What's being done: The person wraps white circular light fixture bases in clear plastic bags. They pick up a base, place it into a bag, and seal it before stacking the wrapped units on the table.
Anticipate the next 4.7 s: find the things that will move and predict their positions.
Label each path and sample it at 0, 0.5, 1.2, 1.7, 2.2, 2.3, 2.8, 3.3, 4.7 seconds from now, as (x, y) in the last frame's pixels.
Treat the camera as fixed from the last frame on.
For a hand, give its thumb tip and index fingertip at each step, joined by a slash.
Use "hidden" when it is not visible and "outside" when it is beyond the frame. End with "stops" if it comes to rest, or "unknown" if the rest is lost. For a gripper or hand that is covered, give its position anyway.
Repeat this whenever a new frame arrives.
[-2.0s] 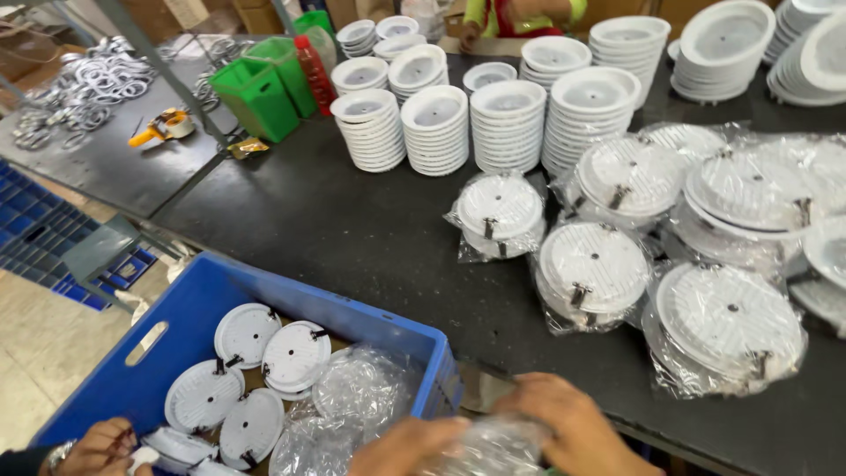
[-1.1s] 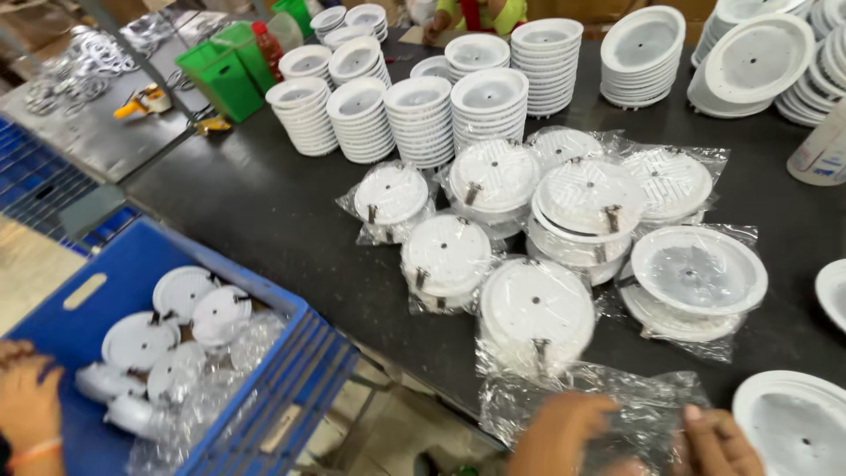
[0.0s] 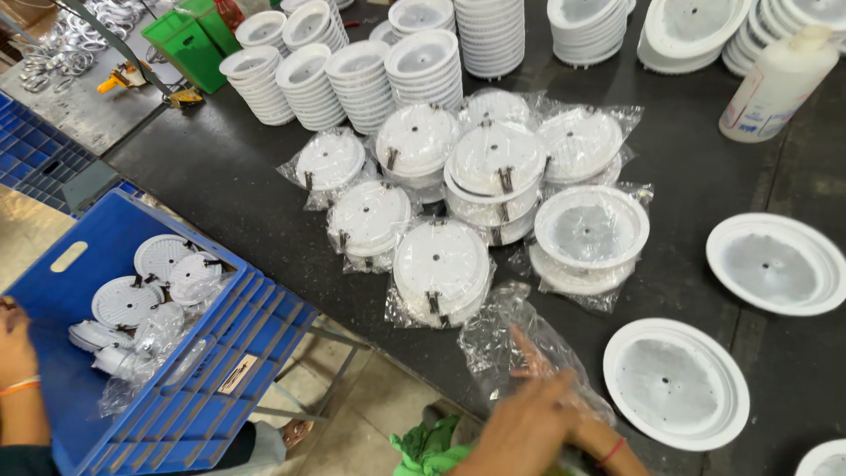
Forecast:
clear plastic bag: (526, 354) (516, 388) (534, 381) (550, 384) (525, 378) (525, 373) (551, 356) (607, 397) (614, 383)
white round light fixture base: (675, 383) (675, 383) (755, 391) (735, 411) (662, 438) (664, 430) (629, 426) (613, 408) (586, 380)
left hand: (565, 429)/(577, 409) (526, 418)/(550, 396) (538, 381)/(562, 344) (561, 385)/(596, 338) (596, 408)/(618, 353) (611, 416)/(628, 360) (636, 438)/(649, 383) outside/(717, 446) (616, 400)/(634, 390)
right hand: (512, 405)/(503, 352) (587, 441)/(584, 418) (830, 449)/(820, 424) outside/(805, 447) outside/(720, 451) outside/(714, 452) outside/(671, 447) outside/(653, 462) (731, 457)/(730, 434)

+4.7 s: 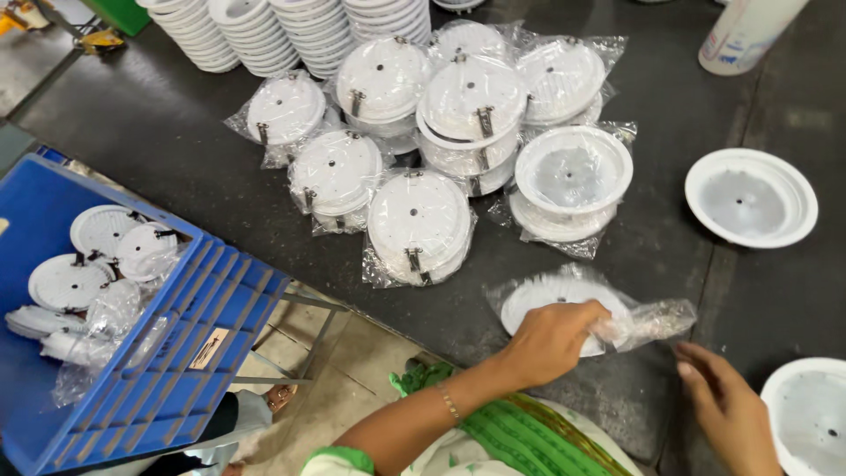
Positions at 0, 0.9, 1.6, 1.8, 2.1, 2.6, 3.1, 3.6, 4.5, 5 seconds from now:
clear plastic bag: (582, 315) (581, 341) (577, 353) (569, 350) (569, 359) (583, 359) (577, 357) (569, 353) (574, 357) (577, 359)
white round light fixture base: (555, 315) (570, 370) (574, 378) (569, 373) (568, 378) (581, 382) (577, 381) (569, 381) (569, 374) (569, 370)
left hand: (584, 330)/(600, 319) (573, 288)/(579, 295) (577, 302)/(575, 297) (568, 310)/(567, 298) (567, 317)/(569, 308) (569, 342)/(596, 327) (585, 346)/(586, 338) (565, 327)/(544, 262) (580, 295)/(585, 262) (616, 422)/(619, 360)
right hand: (681, 369)/(681, 350) (615, 344)/(609, 329) (598, 373)/(593, 363) (600, 376)/(601, 372) (598, 381)/(606, 383) (612, 383)/(591, 357) (607, 365)/(596, 349) (600, 372)/(588, 341) (536, 255)/(533, 241) (610, 354)/(608, 338)

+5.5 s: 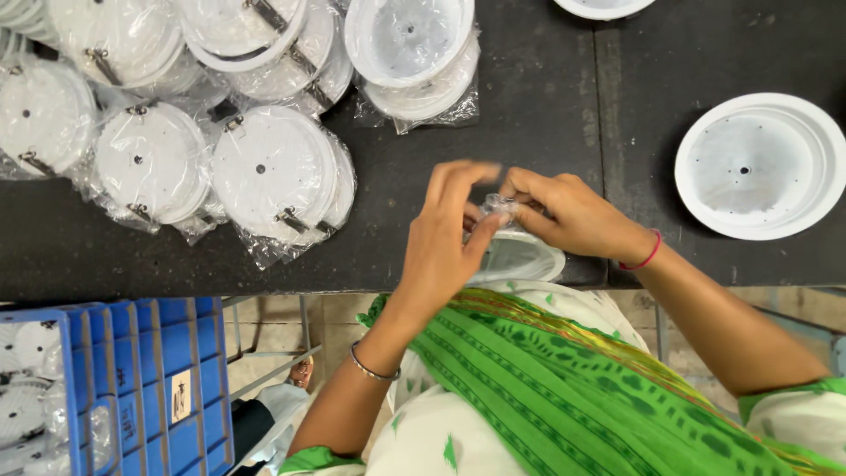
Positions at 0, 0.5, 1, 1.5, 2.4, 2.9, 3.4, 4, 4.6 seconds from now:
clear plastic bag: (509, 245) (550, 246) (520, 248) (501, 220) outside outside outside outside outside
white round light fixture base: (509, 257) (549, 252) (518, 250) (500, 221) outside outside outside outside outside
left hand: (497, 217)/(487, 197) (490, 241)/(494, 215) (473, 215)/(468, 197) (469, 136)/(468, 121) (819, 93)/(819, 98) outside outside outside outside
right hand: (513, 215)/(510, 203) (505, 207)/(500, 201) (503, 234)/(482, 186) (495, 224)/(485, 187) (744, 207)/(709, 168) outside outside outside outside

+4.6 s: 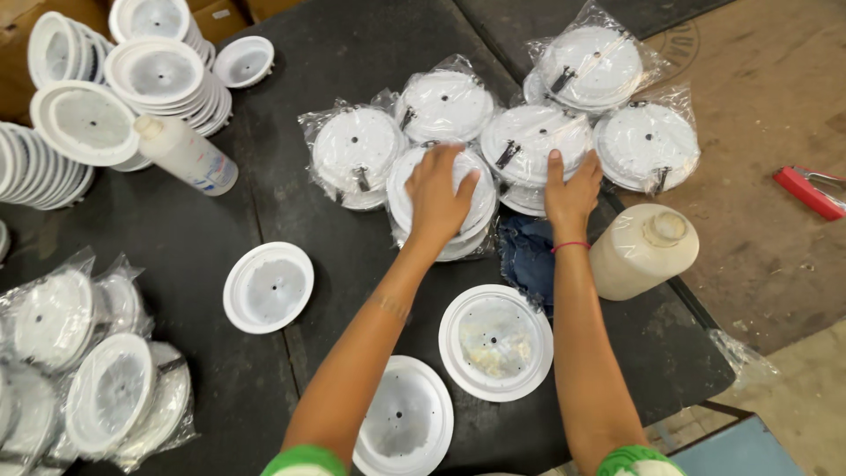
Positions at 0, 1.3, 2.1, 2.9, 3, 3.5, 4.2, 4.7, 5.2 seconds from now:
clear plastic bag: (535, 143) (433, 313) hidden hidden hidden hidden hidden hidden hidden
white round light fixture base: (535, 143) (433, 313) hidden hidden hidden hidden hidden hidden hidden
left hand: (475, 175)/(462, 147) outside outside outside outside outside outside outside outside

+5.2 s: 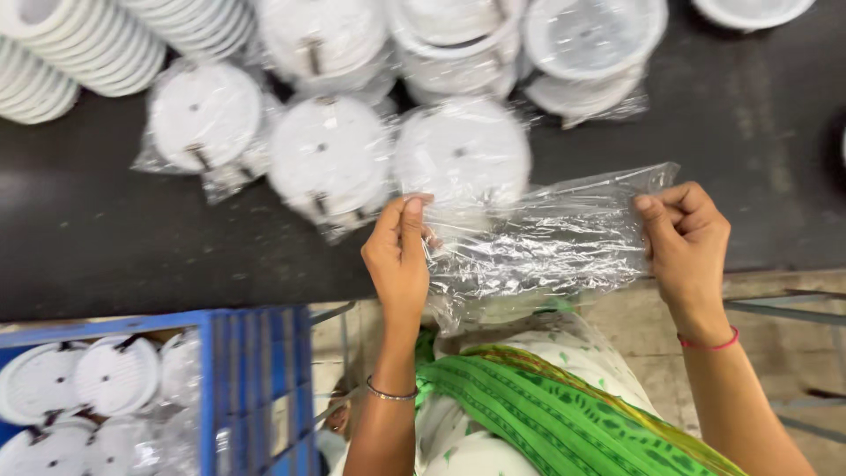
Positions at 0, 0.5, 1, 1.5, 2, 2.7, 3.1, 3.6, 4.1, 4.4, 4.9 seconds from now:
white round light fixture base: outside outside outside outside outside (806, 149) (773, 160) (770, 161) (791, 161) (757, 196) (718, 206)
clear plastic bag: (542, 245) (719, 182) (679, 195) (698, 197) (705, 177) (718, 157) (715, 157) (708, 165) (707, 162) (718, 153) (743, 146)
left hand: (416, 205)/(425, 202) (788, 200)/(749, 160) (742, 217)/(741, 201) (750, 204)/(766, 182) (724, 197)/(738, 162) (739, 159)/(740, 126) (735, 165)/(739, 130) (727, 171)/(737, 137) (736, 182)/(748, 134) (754, 189)/(773, 127) (831, 220)/outside
right hand: (637, 196)/(643, 211) (781, 169)/(779, 188) (728, 216)/(722, 219) (743, 207)/(757, 201) outside outside outside outside outside outside outside/(818, 183)

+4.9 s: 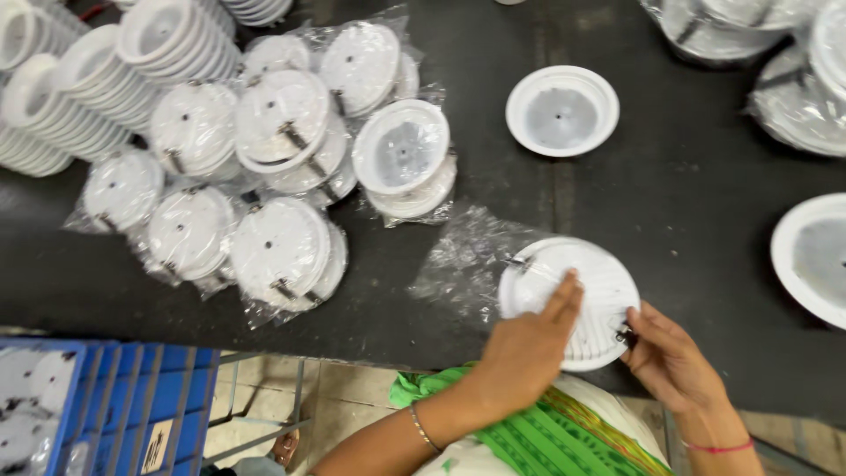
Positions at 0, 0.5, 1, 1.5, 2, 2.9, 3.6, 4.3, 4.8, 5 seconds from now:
white round light fixture base: (570, 303) (545, 280) (535, 268) (535, 264) (521, 301) (552, 335) (556, 340) (565, 312) (538, 346) (541, 343)
clear plastic bag: (482, 267) (557, 279) (560, 283) (561, 271) (541, 264) (543, 305) (556, 315) (569, 293) (541, 336) (544, 333)
left hand: (546, 345)/(571, 286) (587, 370)/(637, 318) (524, 352)/(533, 270) (576, 315)/(587, 304) (501, 253)/(512, 241) (531, 254)/(536, 249) (557, 301)/(530, 274) (560, 281)/(553, 258) (531, 310)/(532, 290) (535, 304)/(542, 288)
right hand: (631, 314)/(607, 301) (606, 294)/(591, 289) (585, 283)/(581, 271) (653, 299)/(657, 292) (601, 264)/(592, 256) (562, 300)/(547, 273) (565, 286)/(552, 265) (599, 266)/(578, 242) (554, 308)/(536, 294) (577, 318)/(546, 293)

